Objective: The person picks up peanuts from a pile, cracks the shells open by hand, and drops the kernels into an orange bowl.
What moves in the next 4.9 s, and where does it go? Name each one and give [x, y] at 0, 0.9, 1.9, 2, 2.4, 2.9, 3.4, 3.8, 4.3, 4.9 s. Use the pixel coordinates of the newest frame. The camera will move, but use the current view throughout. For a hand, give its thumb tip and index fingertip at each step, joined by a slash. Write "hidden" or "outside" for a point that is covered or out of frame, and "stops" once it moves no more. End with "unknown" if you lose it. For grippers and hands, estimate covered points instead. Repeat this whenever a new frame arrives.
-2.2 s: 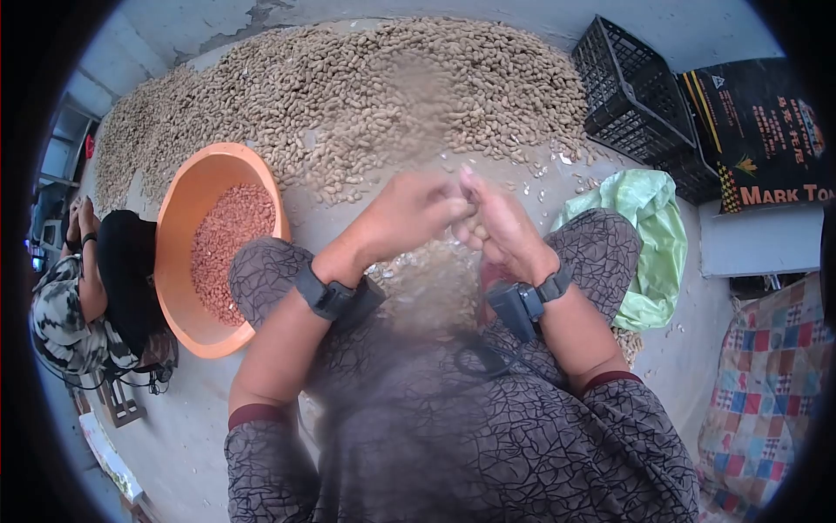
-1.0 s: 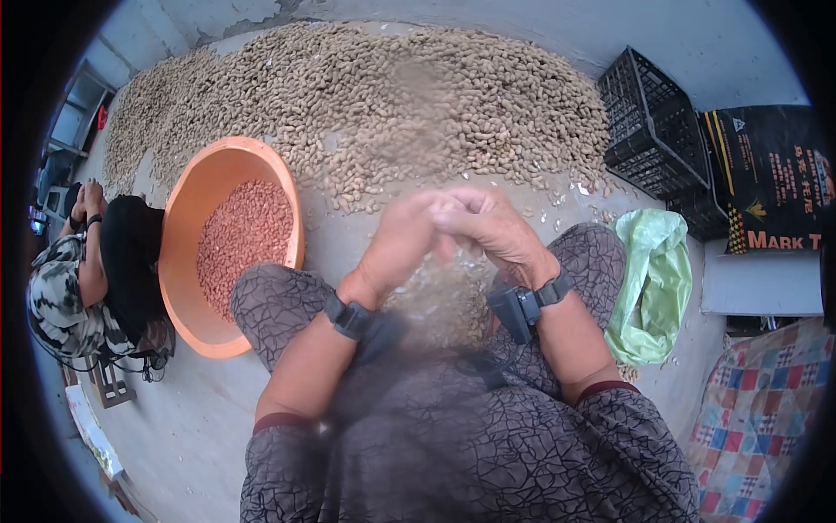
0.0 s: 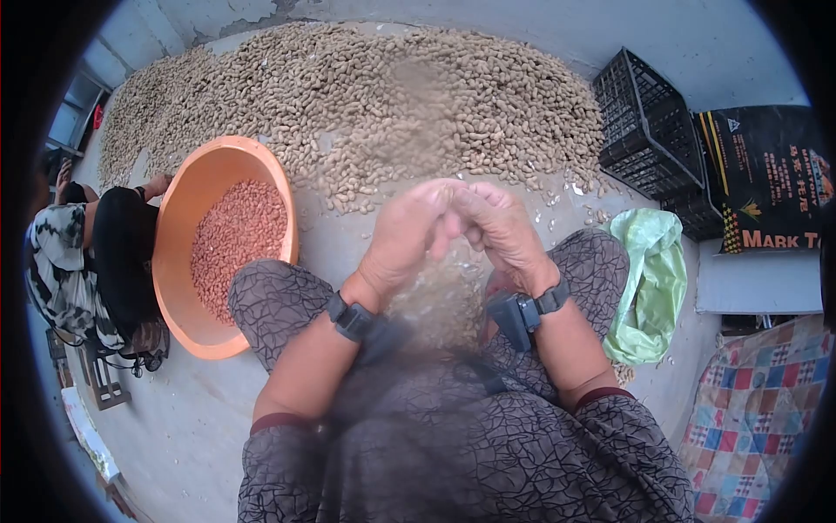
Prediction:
handful of unshelled peanuts: hidden hidden [490, 226] [489, 230] [484, 246] [487, 249] hidden hidden hidden hidden
peanut pod: hidden hidden hidden hidden [474, 226] [457, 211] [451, 201] [472, 211] hidden hidden
left hand: [446, 194]/[469, 192] [447, 202]/[463, 195] [427, 194]/[445, 197] [425, 191]/[443, 192] [470, 237]/[475, 212] [452, 215]/[453, 207] [451, 201]/[468, 193] [473, 224]/[495, 218] [475, 237]/[491, 231] [477, 239]/[490, 228]
right hand: [461, 189]/[456, 217] [450, 204]/[454, 216] [464, 225]/[459, 205] [467, 210]/[460, 205] [483, 186]/[459, 216] [467, 210]/[461, 218] [468, 205]/[468, 194] [466, 220]/[451, 200] [467, 216]/[459, 218] [465, 213]/[459, 222]

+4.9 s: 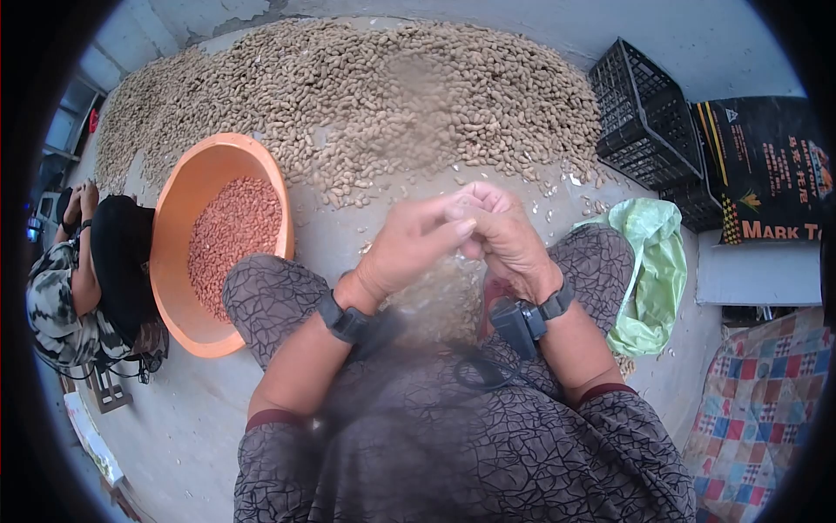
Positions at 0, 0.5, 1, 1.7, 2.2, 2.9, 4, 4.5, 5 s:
peanut pod: hidden hidden [467, 202] [459, 199] [462, 200] [438, 189] hidden hidden hidden
left hand: [470, 228]/[484, 216] [465, 226]/[476, 231] [464, 230]/[480, 195] [463, 220]/[479, 222] [467, 229]/[487, 214] [432, 188]/[450, 183] [448, 222]/[457, 209] [439, 219]/[449, 211] [426, 205]/[442, 207]
right hand: [456, 201]/[452, 211] [454, 203]/[455, 212] [458, 209]/[446, 209] [455, 196]/[453, 210] [448, 213]/[451, 217] [447, 206]/[445, 197] [463, 216]/[458, 211] [451, 205]/[453, 214] [438, 207]/[438, 209]

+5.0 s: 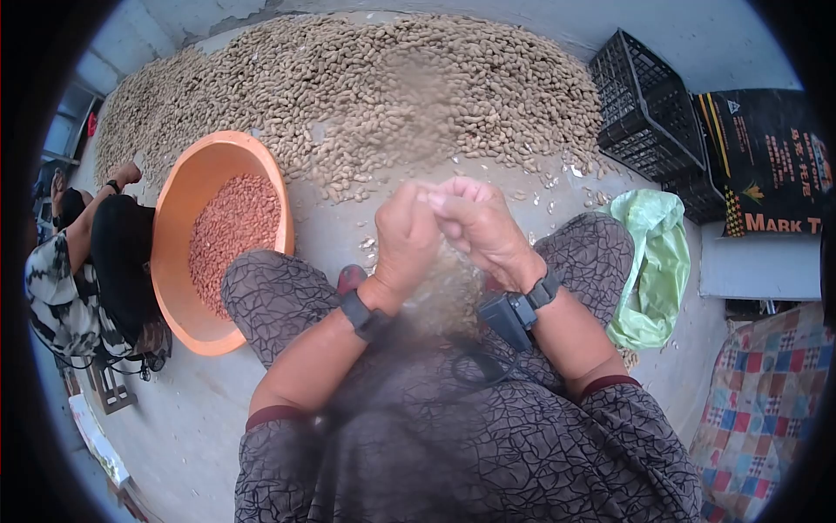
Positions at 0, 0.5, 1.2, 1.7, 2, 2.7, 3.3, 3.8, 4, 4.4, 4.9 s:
peanut pod: hidden hidden hidden hidden hidden [441, 197] [453, 197] [456, 196] [458, 196] [460, 195] [453, 196]
left hand: [422, 198]/[438, 199] [416, 183]/[434, 189] [435, 193]/[441, 194] [416, 193]/[428, 179] [437, 192]/[451, 193] [434, 187]/[451, 190] [452, 206]/[469, 192] [457, 214]/[476, 218] [458, 211]/[479, 207] [459, 222]/[480, 192] [446, 200]/[470, 192]
right hand: [435, 199]/[434, 202] [442, 205]/[440, 207] [445, 200]/[453, 197] [486, 169]/[486, 181] [484, 161]/[460, 195] [460, 173]/[450, 196] [445, 200]/[438, 190] [449, 195]/[442, 196] [456, 191]/[448, 194] [448, 203]/[445, 203] [437, 207]/[437, 200]

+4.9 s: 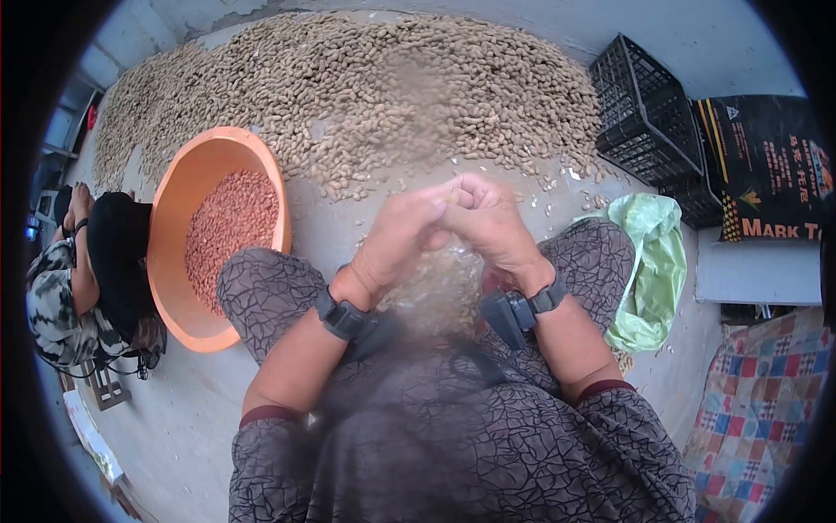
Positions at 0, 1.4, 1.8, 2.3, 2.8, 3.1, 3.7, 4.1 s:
peanut pod: [455, 195] [439, 185] [426, 198] [442, 197] [449, 195] [443, 202] hidden hidden
left hand: [448, 198]/[472, 192] [433, 185]/[445, 192] [426, 186]/[439, 196] [434, 186]/[452, 187] [441, 193]/[451, 185] [437, 196]/[445, 193] [433, 208]/[453, 196] [436, 204]/[450, 198]
right hand: [439, 205]/[438, 199] [439, 192]/[444, 196] [437, 209]/[436, 203] [455, 190]/[459, 199] [462, 179]/[461, 188] [448, 197]/[451, 205] [449, 216]/[434, 193] [453, 209]/[442, 193]

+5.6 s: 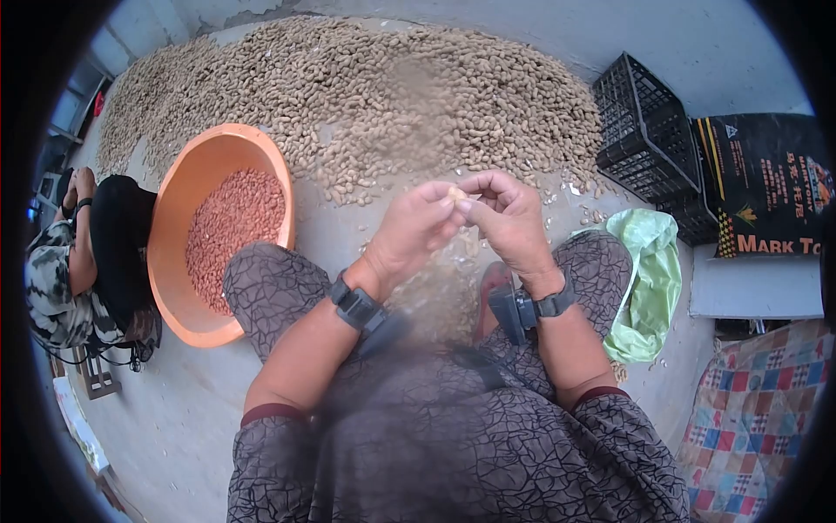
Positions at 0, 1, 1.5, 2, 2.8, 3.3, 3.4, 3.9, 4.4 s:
peanut pod: [457, 195] [465, 202] [468, 199] [444, 185] [439, 204] [448, 205] [451, 206] [461, 222] [460, 236]
left hand: [453, 198]/[463, 195] [452, 195]/[477, 210] [466, 197]/[479, 224] [437, 177]/[453, 182] [424, 189]/[437, 196] [444, 192]/[456, 184] [444, 191]/[464, 187] [447, 206]/[457, 220] [448, 223]/[458, 234]
right hand: [461, 205]/[461, 187] [454, 207]/[442, 207] [457, 199]/[448, 206] [459, 189]/[453, 196] [444, 203]/[440, 205] [466, 198]/[451, 200] [465, 202]/[452, 201] [463, 221]/[464, 221] [459, 241]/[461, 229]

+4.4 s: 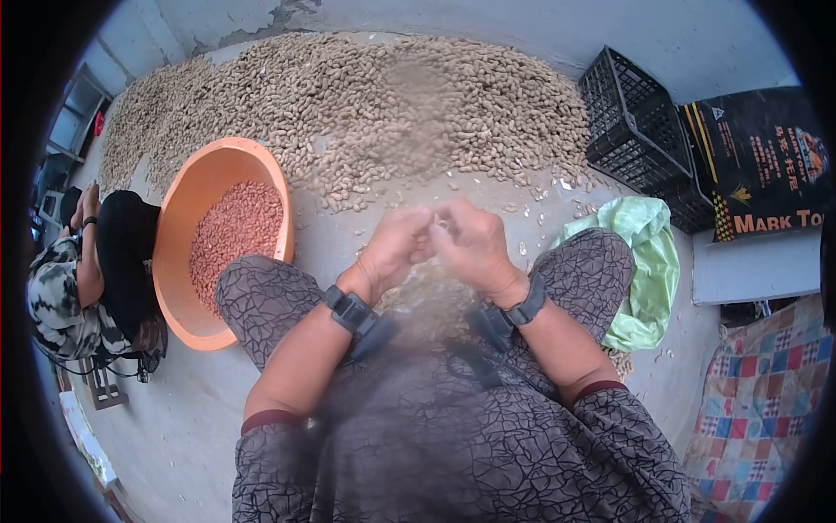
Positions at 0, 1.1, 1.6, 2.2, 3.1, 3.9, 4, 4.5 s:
handful of unshelled peanuts: hidden hidden [489, 159] [481, 152] [428, 154] [500, 175] [507, 177] hidden
peanut pod: hidden hidden hidden hidden [411, 136] [450, 128] [460, 129] [477, 148]
left hand: [430, 212]/[439, 222] [366, 91]/[381, 104] [350, 89]/[357, 100] [368, 81]/[378, 95] [403, 121]/[408, 123] [440, 133]/[454, 141] [451, 130]/[466, 137] [478, 147]/[477, 149]
right hand: [438, 225]/[440, 214] [521, 175]/[507, 186] [506, 161]/[491, 170] [491, 143]/[479, 141] [415, 121]/[408, 130] [490, 129]/[471, 132] [491, 133]/[472, 127] [489, 144]/[485, 148]

